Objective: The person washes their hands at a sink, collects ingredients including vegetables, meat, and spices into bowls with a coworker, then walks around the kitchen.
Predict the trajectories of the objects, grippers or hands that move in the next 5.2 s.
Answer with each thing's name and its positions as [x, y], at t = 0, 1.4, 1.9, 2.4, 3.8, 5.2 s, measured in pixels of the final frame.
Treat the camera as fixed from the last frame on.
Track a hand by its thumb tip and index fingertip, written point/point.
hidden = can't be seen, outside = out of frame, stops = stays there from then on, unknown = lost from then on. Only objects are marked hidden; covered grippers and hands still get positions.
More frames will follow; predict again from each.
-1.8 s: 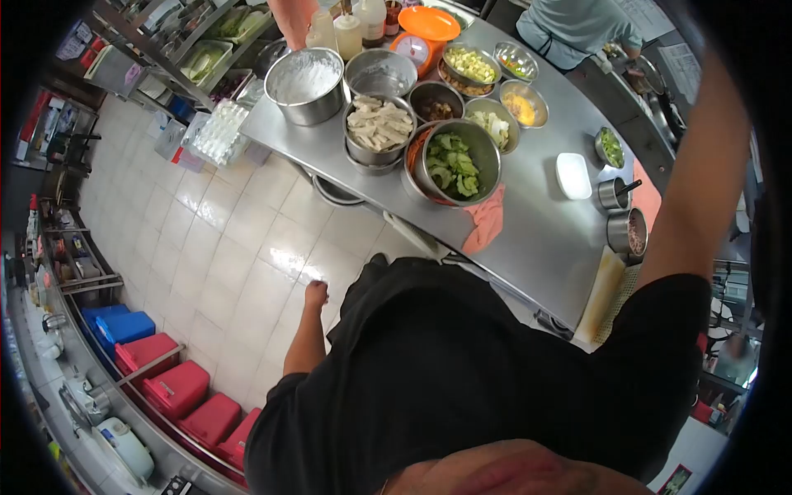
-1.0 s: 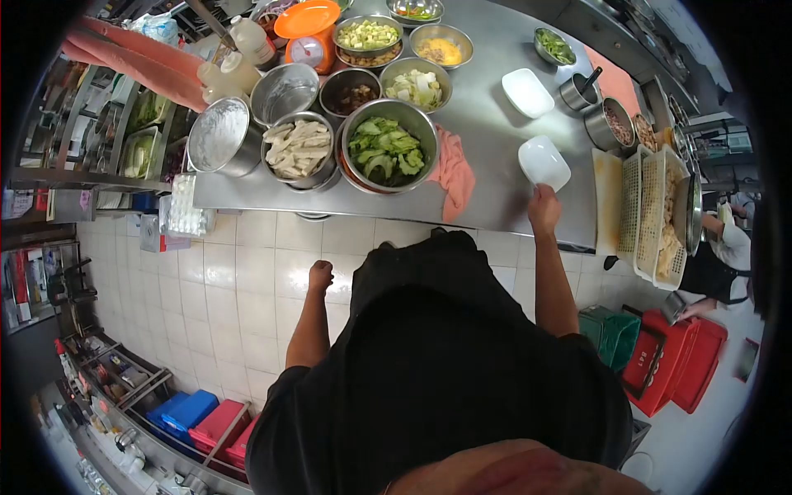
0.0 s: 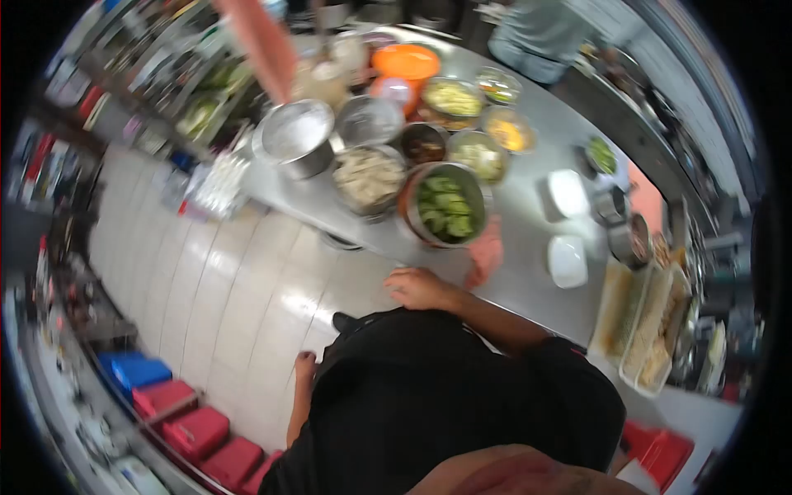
bunch of shredded ginger: hidden hidden hidden hidden [143, 67] [164, 112]
left hand: [312, 354]/[312, 353] [193, 294]/[195, 294] [177, 248]/[175, 248] [174, 220]/[176, 221] [156, 110]/[164, 105] [160, 109]/[164, 105]
right hand: [394, 295]/[388, 285] [137, 121]/[138, 117] [106, 67]/[108, 65] [121, 73]/[119, 76] [143, 67]/[144, 66] [115, 60]/[115, 61]

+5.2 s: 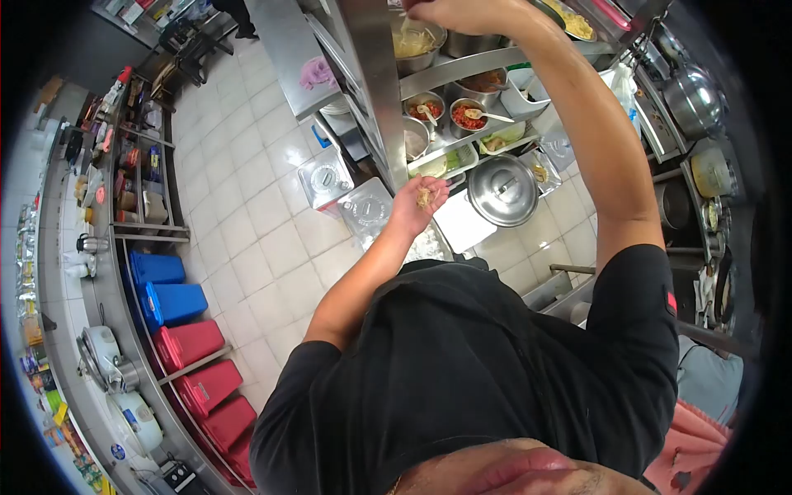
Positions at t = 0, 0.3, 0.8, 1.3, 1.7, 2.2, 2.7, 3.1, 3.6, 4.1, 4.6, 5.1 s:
bunch of shredded ginger: [424, 198] [422, 191] [455, 181] [496, 166] [496, 157] [495, 143] [493, 128] [502, 116] [503, 110] [500, 124] [503, 121] [503, 117]
small white spoon: [526, 95] [526, 95] [526, 95] [531, 94] [535, 93] [539, 93] [549, 82] [534, 95] hidden hidden hidden hidden
portion of black beans: hidden hidden hidden hidden hidden hidden [534, 83] [521, 98] [501, 100] [498, 113] [503, 112] [502, 107]
left hand: [417, 176]/[431, 181] [416, 169]/[430, 174] [450, 161]/[463, 166] [490, 147]/[500, 152] [487, 138]/[498, 143] unknown
right hand: [424, 11]/[417, 9] [467, 22]/[464, 13] [487, 165]/[488, 161] [541, 91]/[539, 87] [543, 91]/[542, 85] [542, 90]/[536, 89] [555, 87]/[549, 84] [544, 105]/[541, 100] [557, 51]/[554, 48] [527, 45]/[525, 45] [533, 48]/[531, 48] [540, 53]/[539, 54]

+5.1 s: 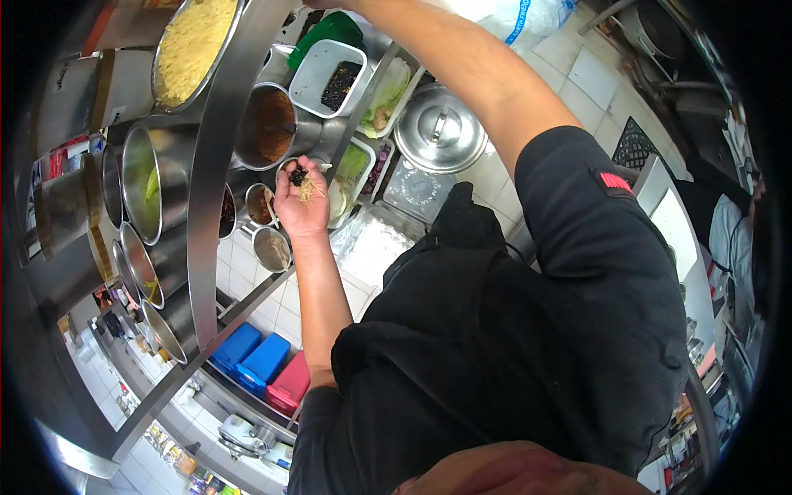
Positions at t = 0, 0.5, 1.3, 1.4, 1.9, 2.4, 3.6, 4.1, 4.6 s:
bunch of shredded ginger: [308, 189] [305, 168] [316, 197] [321, 214] [350, 314] [422, 389] [575, 474] [620, 456] hidden
small white spoon: hidden [289, 56] [315, 109] [293, 160] hidden hidden hidden hidden hidden
portion of black beans: [298, 177] [297, 155] [311, 178] [317, 194] [353, 297] [428, 372] [586, 460] [632, 441] [684, 406]
left hand: [280, 173]/[291, 167] [273, 157]/[285, 150] [286, 181]/[295, 181] [291, 199]/[300, 198] [344, 307]/[353, 314] [434, 386]/[437, 394] [587, 476]/[583, 478] [635, 446]/[632, 449] [690, 406]/[688, 408]
right hand: [315, 1]/outside [312, 59]/[307, 57] [313, 87]/[302, 74] [294, 135]/[279, 116] [382, 351]/[379, 343] [439, 407]/[439, 400] [470, 429]/[468, 431] [512, 441]/[512, 440] [519, 443]/[518, 442]

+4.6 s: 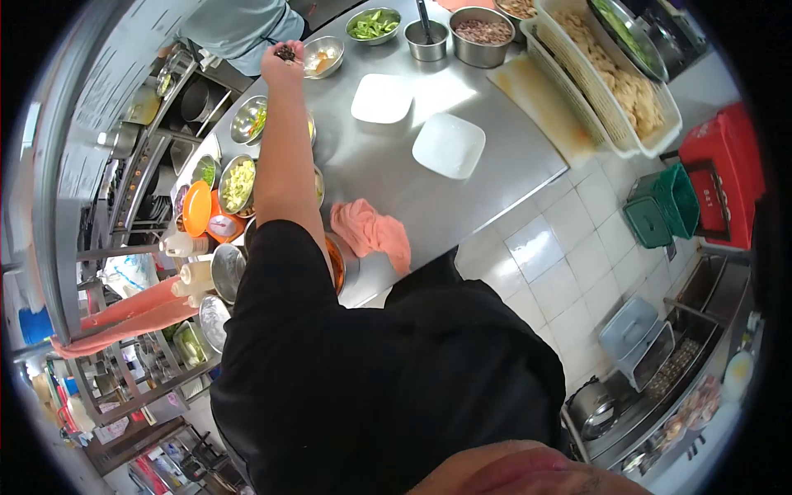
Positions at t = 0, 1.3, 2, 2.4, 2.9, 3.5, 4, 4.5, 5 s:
pink wiping cloth: [371, 231] [371, 231] [371, 231] [371, 231] [371, 231] [372, 222] [402, 210] [512, 217] [599, 250]
portion of black beans: [285, 53] [328, 47] hidden hidden hidden hidden hidden hidden hidden
left hand: [272, 46]/[280, 45] [267, 15]/[287, 11] [283, 38]/[309, 35] [302, 38]/[328, 38] [399, 158]/[394, 149] [427, 222]/[413, 205] [434, 206]/[419, 181] [527, 227]/[533, 213] [601, 262]/[604, 226]
right hand: [526, 355]/[522, 357] [571, 306]/[568, 307] [560, 303]/[559, 311] [551, 295]/[549, 298] [539, 301]/[536, 301] [555, 280]/[552, 278] [555, 280]/[552, 279] [554, 243]/[543, 239] [607, 229]/[595, 223]

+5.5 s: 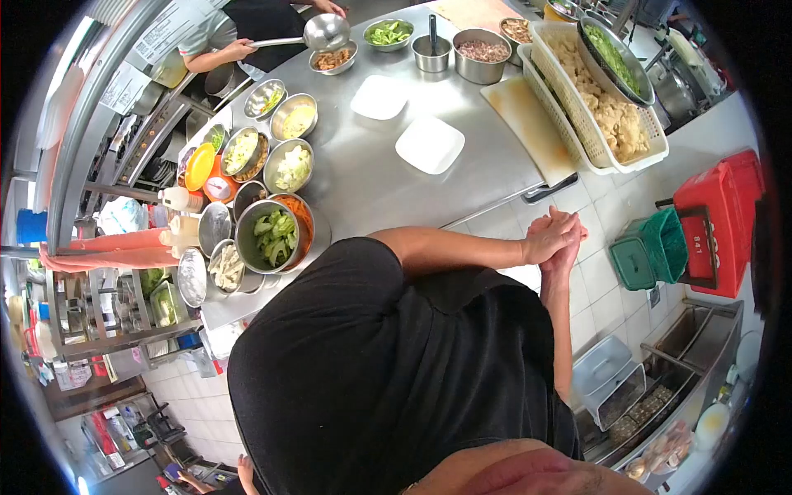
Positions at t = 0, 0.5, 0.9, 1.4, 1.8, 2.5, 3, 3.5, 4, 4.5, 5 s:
pink wiping cloth: [557, 238] [563, 233] [542, 213] [541, 163] [494, 160] [509, 169] [525, 173] [536, 191] [542, 203] hidden hidden
left hand: [577, 233]/[585, 214] [569, 235]/[579, 206] [544, 185]/[563, 194] [488, 180]/[500, 178] [454, 174]/[452, 165] [510, 183]/[523, 150] [530, 180]/[537, 160] [543, 193]/[548, 176] [556, 256]/[571, 244] [577, 273]/[582, 270] [591, 283]/[590, 279]
right hand: [573, 221]/[556, 211] [584, 225]/[565, 204] [536, 217]/[555, 200] [530, 156]/[539, 150] [483, 192]/[492, 169] [523, 309]/[535, 310] [465, 366]/[460, 367] [516, 367]/[517, 364] [489, 389]/[484, 388] [498, 391]/[492, 388] [547, 399]/[544, 398]

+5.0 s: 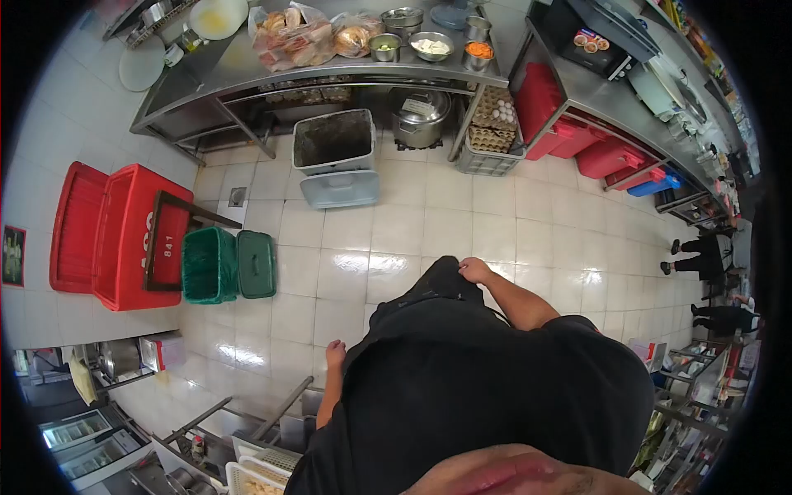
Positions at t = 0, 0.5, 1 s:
left hand: [345, 343]/[342, 340] [333, 280]/[330, 278] [367, 210]/[363, 207]
right hand: [460, 271]/[459, 266] [479, 243]/[481, 248] [496, 181]/[495, 183]

